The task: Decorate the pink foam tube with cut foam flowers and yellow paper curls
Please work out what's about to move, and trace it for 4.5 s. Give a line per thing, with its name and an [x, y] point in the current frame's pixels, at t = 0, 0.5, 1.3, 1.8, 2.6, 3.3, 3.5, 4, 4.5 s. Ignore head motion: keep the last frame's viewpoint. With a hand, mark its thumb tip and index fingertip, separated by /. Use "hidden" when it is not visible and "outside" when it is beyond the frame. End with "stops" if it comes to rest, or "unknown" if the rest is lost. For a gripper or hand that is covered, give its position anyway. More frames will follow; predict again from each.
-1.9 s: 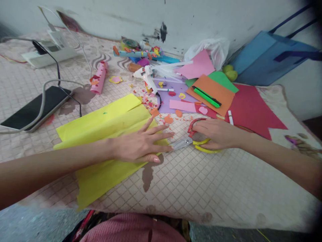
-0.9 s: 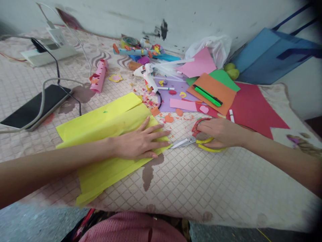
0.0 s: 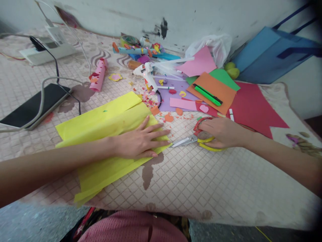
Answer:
right hand: [202, 142]/[201, 133] [202, 143]/[200, 133] [201, 143]/[199, 135] [200, 144]/[198, 134] [198, 143]/[196, 134] [200, 143]/[198, 134] [200, 143]/[198, 134] [196, 144]/[193, 135] [196, 143]/[194, 134]

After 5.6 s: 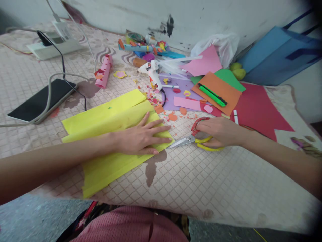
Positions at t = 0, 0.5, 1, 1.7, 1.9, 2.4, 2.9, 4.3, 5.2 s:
scissors with red and yellow handles: [195, 138] [195, 139] [193, 139] [192, 140] [191, 141] [191, 141] [190, 142] [187, 143] [187, 144]
right hand: [200, 142]/[199, 134] [201, 143]/[199, 134] [198, 145]/[197, 134] [198, 145]/[196, 135] [196, 146]/[195, 135] [197, 146]/[197, 136] [196, 146]/[195, 136] [193, 147]/[193, 138] [192, 148]/[194, 139]

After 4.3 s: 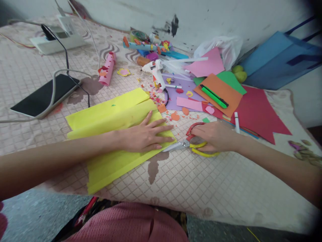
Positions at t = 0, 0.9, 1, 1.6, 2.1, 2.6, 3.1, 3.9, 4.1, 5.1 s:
scissors with red and yellow handles: [189, 143] [188, 143] [188, 144] [189, 144] [189, 145] [188, 147] [186, 146] [186, 147] [186, 147] [184, 149]
left hand: [161, 147]/[174, 142] [161, 147]/[174, 141] [162, 146]/[175, 141] [165, 145]/[178, 140] [165, 145]/[178, 140] [165, 145]/[178, 140] [165, 145]/[178, 139] [162, 147]/[175, 142] [156, 152]/[167, 148] [154, 152]/[168, 147]
right hand: [194, 147]/[195, 138] [194, 148]/[195, 139] [194, 148]/[194, 139] [195, 148]/[194, 139] [194, 150]/[194, 140] [194, 152]/[194, 142] [192, 153]/[191, 142] [192, 154]/[189, 143] stops

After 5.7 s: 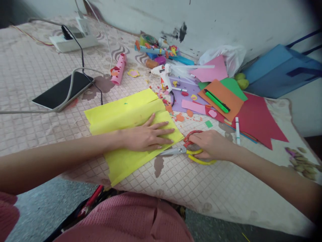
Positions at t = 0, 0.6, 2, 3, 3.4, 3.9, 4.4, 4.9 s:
scissors with red and yellow handles: [186, 149] [184, 149] [184, 151] [182, 152] [178, 152] [178, 154] [175, 154] [175, 154]
left hand: [162, 147]/[173, 144] [161, 148]/[173, 145] [156, 151]/[169, 147] stops
right hand: [192, 154]/[192, 145] [189, 155]/[189, 145] [189, 155]/[189, 145] [187, 157]/[187, 147] [185, 158]/[183, 146] [184, 159]/[184, 148] [181, 160]/[180, 149] [181, 161]/[180, 149]

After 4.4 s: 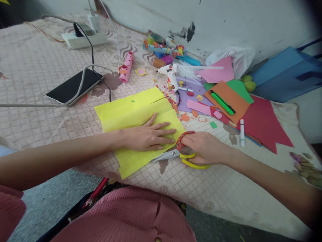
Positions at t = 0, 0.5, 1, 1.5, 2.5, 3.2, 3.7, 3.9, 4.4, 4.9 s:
scissors with red and yellow handles: [180, 152] [180, 153] [178, 154] [175, 156] [173, 158] [225, 147] [242, 153] [253, 152] stops
yellow paper sheet: [139, 130] [138, 130] [139, 130] [139, 130] [139, 130] [144, 124] [143, 125] [143, 123] [138, 126] [138, 128]
left hand: [162, 149]/[177, 145] [162, 149]/[176, 145] [163, 148]/[175, 145] [163, 148]/[174, 145] [163, 148]/[176, 145] [173, 148]/[164, 141] [168, 149]/[164, 147] [168, 148]/[166, 148] [159, 151]/[162, 153] [160, 153]/[162, 155]
right hand: [185, 158]/[184, 148] [185, 159]/[184, 148] [182, 161]/[182, 148] [180, 162]/[179, 149] [179, 164]/[178, 152] [222, 152]/[226, 144] [237, 147]/[236, 143] [199, 118]/[198, 118] [154, 102]/[154, 99] [142, 98]/[140, 97]

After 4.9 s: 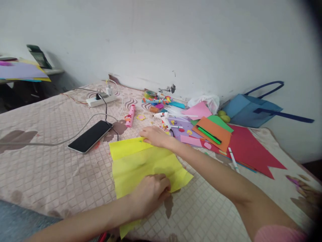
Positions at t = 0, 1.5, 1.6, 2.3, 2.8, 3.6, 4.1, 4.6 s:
yellow paper sheet: [147, 169] [160, 182] [170, 171] [217, 119] stops
narrow yellow paper strip: hidden hidden [166, 198] [187, 166] [171, 168] [171, 177] [171, 179] [169, 180]
white marker pen: [233, 160] [233, 160] [233, 160] [233, 160] [233, 160] [233, 160] [233, 160] [241, 168]
left hand: [166, 191]/[168, 194] [173, 204]/[173, 208] [175, 202]/[176, 204] [181, 168]/[182, 167] [187, 158]/[182, 158] [186, 165]/[178, 165] stops
right hand: [145, 139]/[143, 139] [172, 171]/[170, 170] [182, 165]/[180, 164] [222, 111]/[221, 107] [196, 152]/[191, 160] [202, 148]/[200, 149] [242, 160]/[242, 163] [235, 177]/[239, 176]

